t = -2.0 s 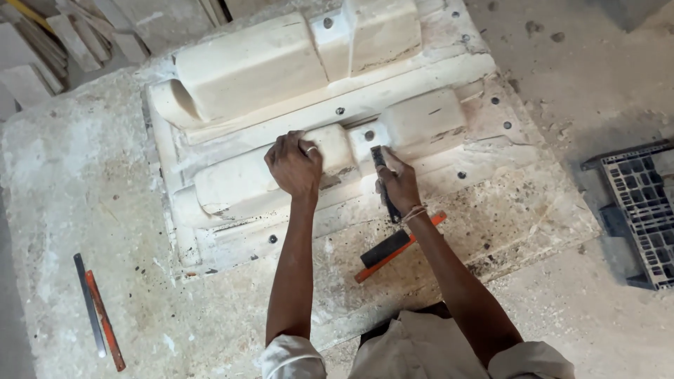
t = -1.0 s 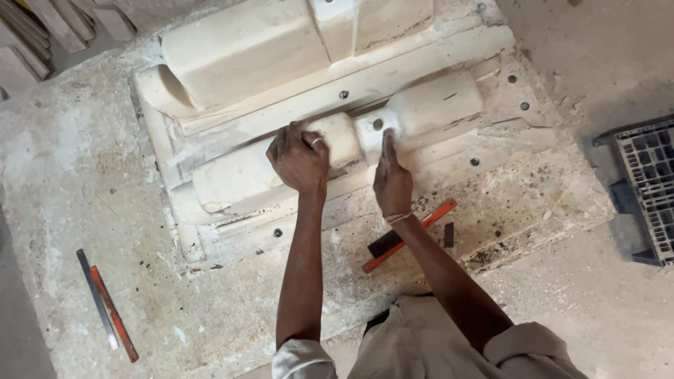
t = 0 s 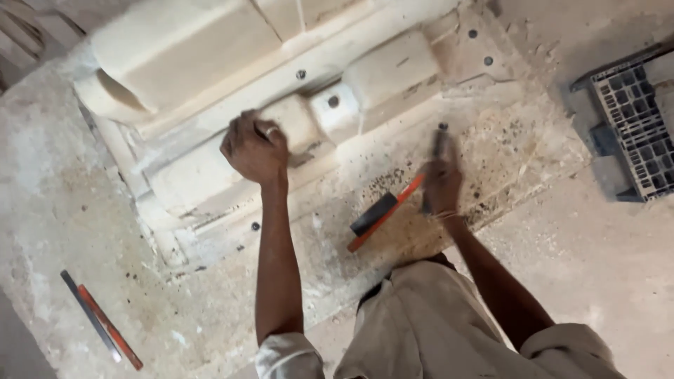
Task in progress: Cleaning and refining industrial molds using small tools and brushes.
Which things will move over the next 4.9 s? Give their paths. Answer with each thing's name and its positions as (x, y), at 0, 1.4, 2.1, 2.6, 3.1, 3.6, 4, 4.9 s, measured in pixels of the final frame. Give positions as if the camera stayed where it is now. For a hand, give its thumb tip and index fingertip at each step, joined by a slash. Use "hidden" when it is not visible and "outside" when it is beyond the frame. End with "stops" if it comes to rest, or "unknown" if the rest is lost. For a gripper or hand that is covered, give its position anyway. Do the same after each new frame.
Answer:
narrow dark metal blade: (434, 172) (467, 133) stops
wide black serrated scraper: (374, 214) (373, 211) (373, 207) (377, 199) (378, 152) (353, 106) (348, 115) (354, 108)
orange hacksaw blade: (388, 213) (393, 211) (407, 205) stops
left hand: (261, 126)/(258, 116) (356, 257)/(358, 243) (362, 222)/(353, 210) (362, 220)/(359, 218) (343, 222)/(339, 209) (283, 167)/(287, 174) (287, 165)/(288, 172) (289, 169)/(289, 175)
right hand: (437, 170)/(436, 169) (413, 194)/(412, 184) (379, 200)/(375, 191) (376, 182)/(392, 171) (377, 135)/(388, 112) (349, 94)/(357, 73) (349, 103)/(351, 89) (353, 88)/(356, 77)

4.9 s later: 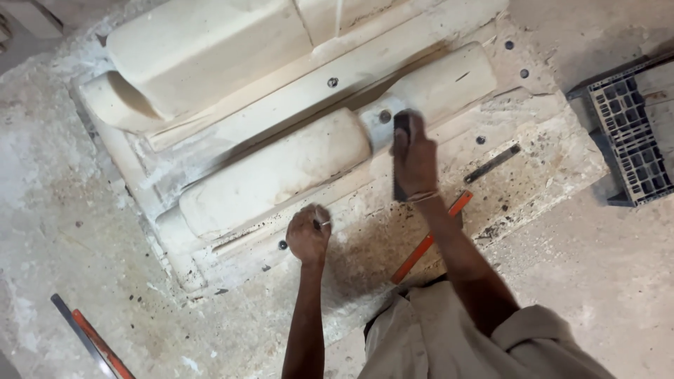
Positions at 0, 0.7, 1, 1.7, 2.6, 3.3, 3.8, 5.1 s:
wide black serrated scraper: (402, 157) (408, 167) (395, 175) (402, 169) (402, 169) (401, 171) (406, 184) (398, 169)
right hand: (398, 133)/(400, 120) (403, 135)/(404, 123) (389, 145)/(388, 142) (399, 136)/(393, 144) (401, 133)/(393, 141) (395, 137)/(388, 146) (397, 156)/(389, 161) (404, 137)/(393, 144)

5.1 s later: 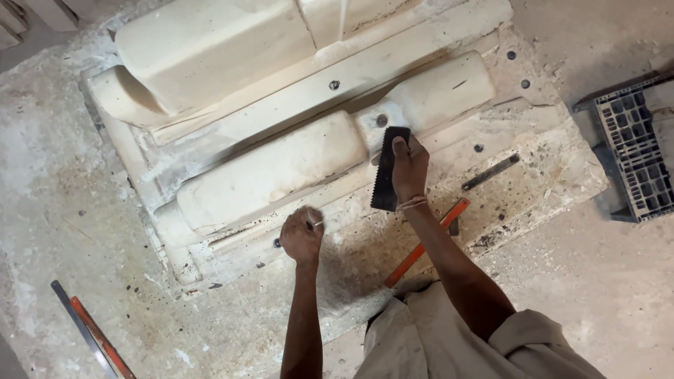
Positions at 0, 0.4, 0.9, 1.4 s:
wide black serrated scraper: (391, 168) (398, 177) (427, 181) (379, 75)
right hand: (397, 137)/(387, 144) (400, 148)/(393, 151) (423, 169)/(427, 154) (387, 92)/(385, 83)

